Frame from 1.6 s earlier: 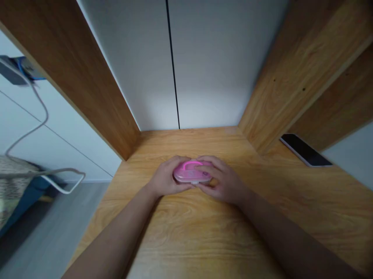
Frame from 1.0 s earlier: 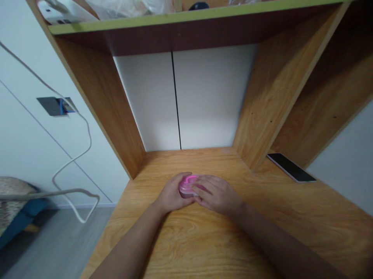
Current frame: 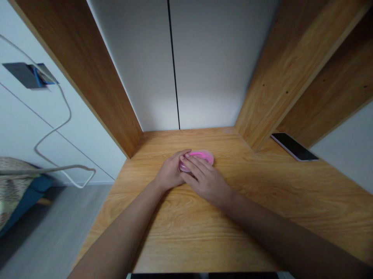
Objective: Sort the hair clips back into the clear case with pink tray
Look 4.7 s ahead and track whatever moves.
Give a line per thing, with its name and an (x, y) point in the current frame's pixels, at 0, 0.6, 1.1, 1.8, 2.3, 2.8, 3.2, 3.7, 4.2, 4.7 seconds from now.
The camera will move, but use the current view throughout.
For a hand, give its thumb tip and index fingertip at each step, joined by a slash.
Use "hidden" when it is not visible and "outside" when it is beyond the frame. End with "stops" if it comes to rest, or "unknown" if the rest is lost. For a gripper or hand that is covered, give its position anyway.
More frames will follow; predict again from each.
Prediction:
clear plastic case with pink handle: (196, 162) (197, 162) (196, 162) (191, 170) (189, 189) (188, 198) (187, 196) (188, 194) (194, 192) (197, 189)
pink oval tray: (196, 160) (197, 160) (196, 160) (190, 168) (188, 186) (187, 195) (186, 192) (187, 190) (193, 188) (196, 187)
left hand: (191, 173)/(192, 152) (191, 172)/(192, 153) (192, 174)/(191, 153) (197, 184)/(190, 163) (196, 206)/(191, 179) unknown
right hand: (186, 177)/(179, 173) (186, 175)/(184, 174) (187, 177)/(182, 174) (195, 180)/(189, 167) (191, 198)/(186, 190) (193, 213)/(190, 199) (195, 215)/(193, 203) (197, 212)/(193, 201) (202, 210)/(194, 191) (205, 206)/(196, 190)

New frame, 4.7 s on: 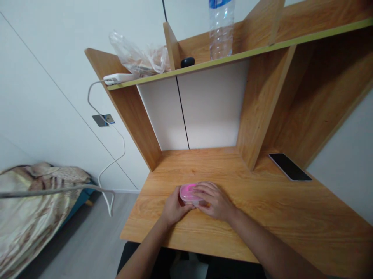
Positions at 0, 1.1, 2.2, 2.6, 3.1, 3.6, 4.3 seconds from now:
clear plastic case with pink handle: (194, 195) (194, 196) (200, 179) stops
pink oval tray: (194, 193) (194, 194) (200, 178) stops
left hand: (195, 206)/(188, 190) (195, 205)/(189, 191) (199, 187)/(197, 175) (198, 188)/(195, 171) (198, 187)/(196, 173) (195, 185)/(195, 172) (195, 186)/(194, 173)
right hand: (198, 205)/(192, 194) (199, 206)/(193, 189) (203, 187)/(200, 173) (207, 186)/(200, 173) stops

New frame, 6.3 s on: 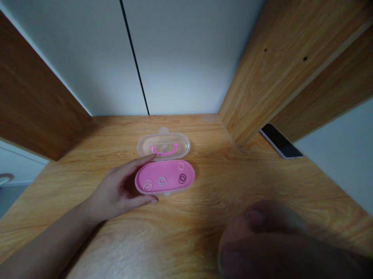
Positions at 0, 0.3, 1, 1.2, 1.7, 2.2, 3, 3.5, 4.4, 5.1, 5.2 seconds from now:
clear plastic case with pink handle: (164, 160) (165, 158) (159, 149) (159, 148) (158, 145) (159, 148) (180, 139) stops
pink oval tray: (165, 176) (165, 172) (158, 160) (158, 159) (152, 164) (130, 158) (121, 148) (127, 152) (116, 151) (99, 144) (98, 144)
small elastic hair ties: (170, 179) (167, 176) (156, 162) (157, 161) (149, 167) (118, 161) (126, 147) (129, 153) (121, 158) stops
left hand: (151, 197)/(152, 156) (153, 191)/(151, 154) (151, 177)/(144, 148) (151, 178)/(144, 148) (147, 181)/(139, 146) (124, 173)/(114, 145) (123, 155)/(106, 135) (121, 155)/(118, 145) (113, 158)/(115, 153) (103, 152)/(86, 135) (104, 152)/(89, 135)

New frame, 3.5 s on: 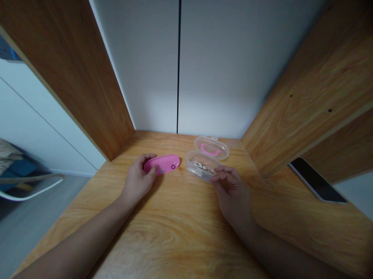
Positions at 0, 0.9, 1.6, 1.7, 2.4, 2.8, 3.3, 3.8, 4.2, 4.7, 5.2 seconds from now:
clear plastic case with pink handle: (207, 160) (205, 161) (205, 160) (205, 160) (202, 159) (195, 162) (197, 173) (184, 181) (193, 171) (205, 154) (208, 153)
pink oval tray: (161, 164) (156, 163) (143, 154) (143, 154) (148, 158) stops
black hair clips: hidden hidden hidden hidden hidden (198, 174) (192, 172) (186, 170) (186, 189) stops
silver hair clip: hidden hidden hidden hidden hidden hidden hidden (180, 196) (165, 208) stops
left hand: (157, 166)/(155, 157) (152, 168)/(154, 164) (144, 162)/(136, 147) (145, 162)/(138, 147) (160, 165)/(162, 154) (172, 176)/(172, 159) (172, 183)/(178, 170) (170, 179)/(173, 163) (169, 175)/(173, 160) (173, 180)/(180, 168) (172, 180)/(181, 174)
right hand: (215, 177)/(212, 182) (213, 179)/(212, 184) (216, 179)/(217, 170) (215, 179)/(220, 166) (214, 174)/(207, 170) (208, 181)/(203, 174) (211, 190)/(201, 170) (208, 204)/(187, 194) (206, 195)/(198, 167) (210, 187)/(210, 160) (208, 184)/(200, 163)

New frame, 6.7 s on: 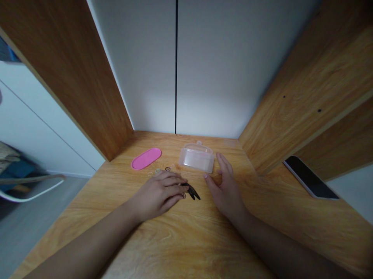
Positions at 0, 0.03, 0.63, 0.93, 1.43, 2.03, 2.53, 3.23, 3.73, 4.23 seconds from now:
gold bow hair clip: hidden hidden hidden hidden hidden hidden hidden hidden (180, 193) (172, 192)
gold bow hair clip: (185, 197) (185, 197) (185, 197) (184, 196) (183, 194) (190, 187) (192, 190) (195, 195) (193, 198) (195, 193)
black hair clips: (192, 191) (192, 191) (189, 183) (189, 183) (188, 182) (188, 182) (188, 182) (190, 187) stops
silver hair clip: hidden hidden (181, 183) (179, 178) hidden hidden (179, 196) stops
left hand: (182, 197)/(190, 192) (182, 199)/(189, 192) (181, 199)/(178, 198) (179, 201)/(178, 201) (180, 202)/(187, 187) (186, 199)/(182, 195) (172, 179)/(173, 172) (167, 174)/(173, 172) (176, 197)/(182, 191) (177, 195)/(179, 193)
right hand: (208, 173)/(216, 154) (209, 174)/(217, 155) (194, 199)/(184, 194) (193, 202)/(182, 186) (195, 197)/(185, 200) (195, 196)/(185, 196) (196, 199)/(187, 200) (195, 197)/(193, 184) (194, 201)/(190, 194) (195, 194)/(192, 194)

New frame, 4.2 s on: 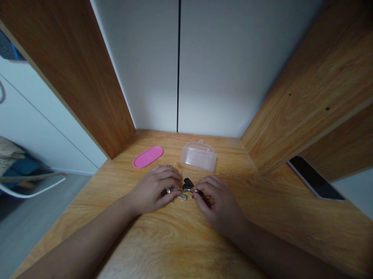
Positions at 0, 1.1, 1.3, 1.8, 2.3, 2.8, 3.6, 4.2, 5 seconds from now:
gold bow hair clip: (174, 191) (186, 180) (185, 176) (182, 171) (179, 164) (174, 169) (179, 178) (186, 182) (189, 193)
gold bow hair clip: (198, 192) (201, 197) (199, 194) (200, 187) (195, 180) (199, 181) (204, 183) (197, 188) (194, 193)
left hand: (179, 194)/(181, 191) (178, 188)/(183, 178) (176, 183)/(183, 176) (173, 179)/(179, 168) (170, 171)/(175, 165) (172, 172)/(174, 162) (184, 187)/(182, 186) (187, 191)/(188, 189) (193, 203)/(194, 199)
right hand: (196, 193)/(193, 193) (197, 197)/(195, 197) (196, 196)/(194, 193) (202, 197)/(195, 194) (200, 195)/(197, 190) (209, 184)/(201, 174) (203, 184)/(201, 193) (201, 189)/(197, 193) (197, 194)/(198, 197)

